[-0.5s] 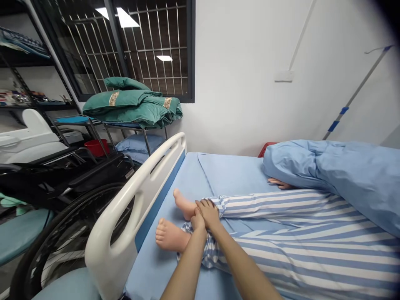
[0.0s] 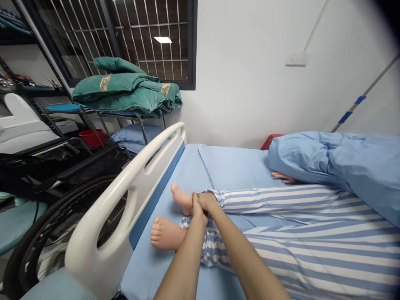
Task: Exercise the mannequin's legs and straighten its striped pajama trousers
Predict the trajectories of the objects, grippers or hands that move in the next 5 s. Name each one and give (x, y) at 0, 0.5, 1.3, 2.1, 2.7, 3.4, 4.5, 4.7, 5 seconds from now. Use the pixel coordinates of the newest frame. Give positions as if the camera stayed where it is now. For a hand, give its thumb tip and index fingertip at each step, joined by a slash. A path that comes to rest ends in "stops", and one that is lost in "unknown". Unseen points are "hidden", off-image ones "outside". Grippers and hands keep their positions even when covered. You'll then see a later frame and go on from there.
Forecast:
left hand: (153, 226)/(162, 219) (154, 227)/(163, 220) (201, 212)/(198, 210) (190, 258)/(192, 257) (191, 256)/(189, 255) (191, 253)/(196, 258) (190, 251)/(196, 257) (190, 244)/(197, 255) (190, 240)/(199, 246)
right hand: (195, 198)/(197, 201) (195, 197)/(198, 199) (200, 215)/(198, 203) (187, 238)/(192, 241) (183, 229)/(188, 237) (187, 234)/(191, 238) (189, 246)/(192, 246) (190, 247)/(191, 248) unknown

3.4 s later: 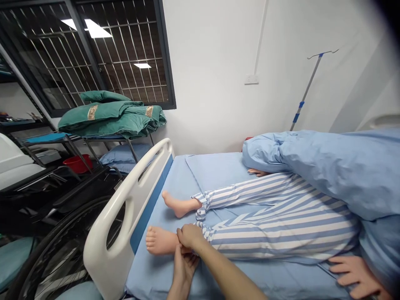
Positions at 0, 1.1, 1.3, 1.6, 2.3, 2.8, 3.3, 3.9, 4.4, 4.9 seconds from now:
left hand: (184, 244)/(188, 247) (183, 242)/(189, 247) (182, 236)/(189, 244) (182, 233)/(190, 238) (182, 239)/(191, 242) (183, 231)/(190, 238) (183, 231)/(192, 237) (182, 243)/(191, 249) (171, 215)/(174, 212) (169, 192)/(169, 195)
right hand: (180, 229)/(184, 234) (182, 238)/(184, 238) (182, 238)/(184, 241) unknown

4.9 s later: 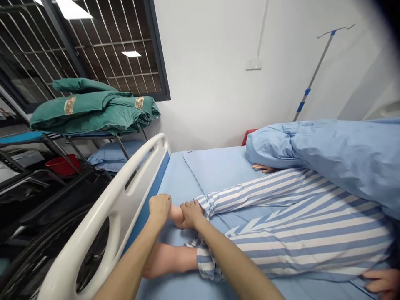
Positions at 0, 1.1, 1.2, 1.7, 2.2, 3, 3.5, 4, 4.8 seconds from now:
mannequin's right foot and lower leg: (176, 214) (174, 217) (175, 216) (177, 219) (175, 220) (177, 223) stops
right hand: (179, 229)/(182, 209) (180, 228)/(183, 210) (180, 228)/(183, 211) (179, 229)/(183, 211) (180, 233)/(182, 213) (179, 233)/(183, 217) stops

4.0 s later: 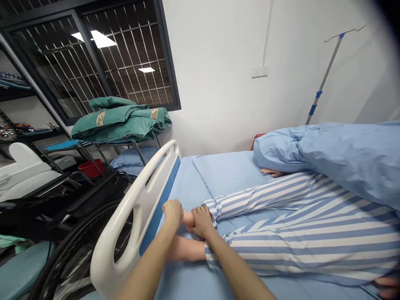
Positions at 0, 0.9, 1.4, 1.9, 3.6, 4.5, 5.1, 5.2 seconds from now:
left hand: (177, 208)/(177, 210) (175, 209)/(175, 203) (166, 231)/(169, 227) (168, 228)/(166, 229) (168, 227)/(166, 232) (168, 229)/(165, 227) (168, 233)/(165, 226) (168, 233)/(166, 228)
right hand: (190, 229)/(193, 215) (191, 229)/(193, 215) (190, 237)/(188, 225) (190, 272)/(193, 244) (190, 267)/(194, 243) stops

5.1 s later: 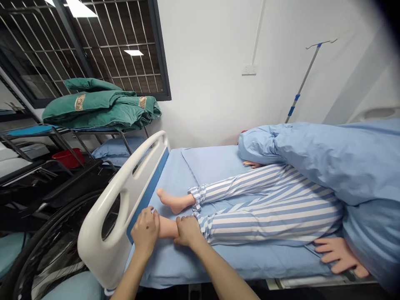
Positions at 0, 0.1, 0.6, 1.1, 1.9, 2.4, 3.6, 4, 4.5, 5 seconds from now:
left hand: (155, 213)/(153, 208) (155, 213)/(153, 209) (148, 223)/(151, 219) (152, 218)/(156, 219) (148, 223)/(151, 217) (150, 221)/(149, 215) (148, 224)/(148, 221) (149, 223)/(153, 217) stops
right hand: (175, 242)/(179, 224) (174, 242)/(179, 225) (172, 224)/(174, 218) (172, 189)/(173, 193) stops

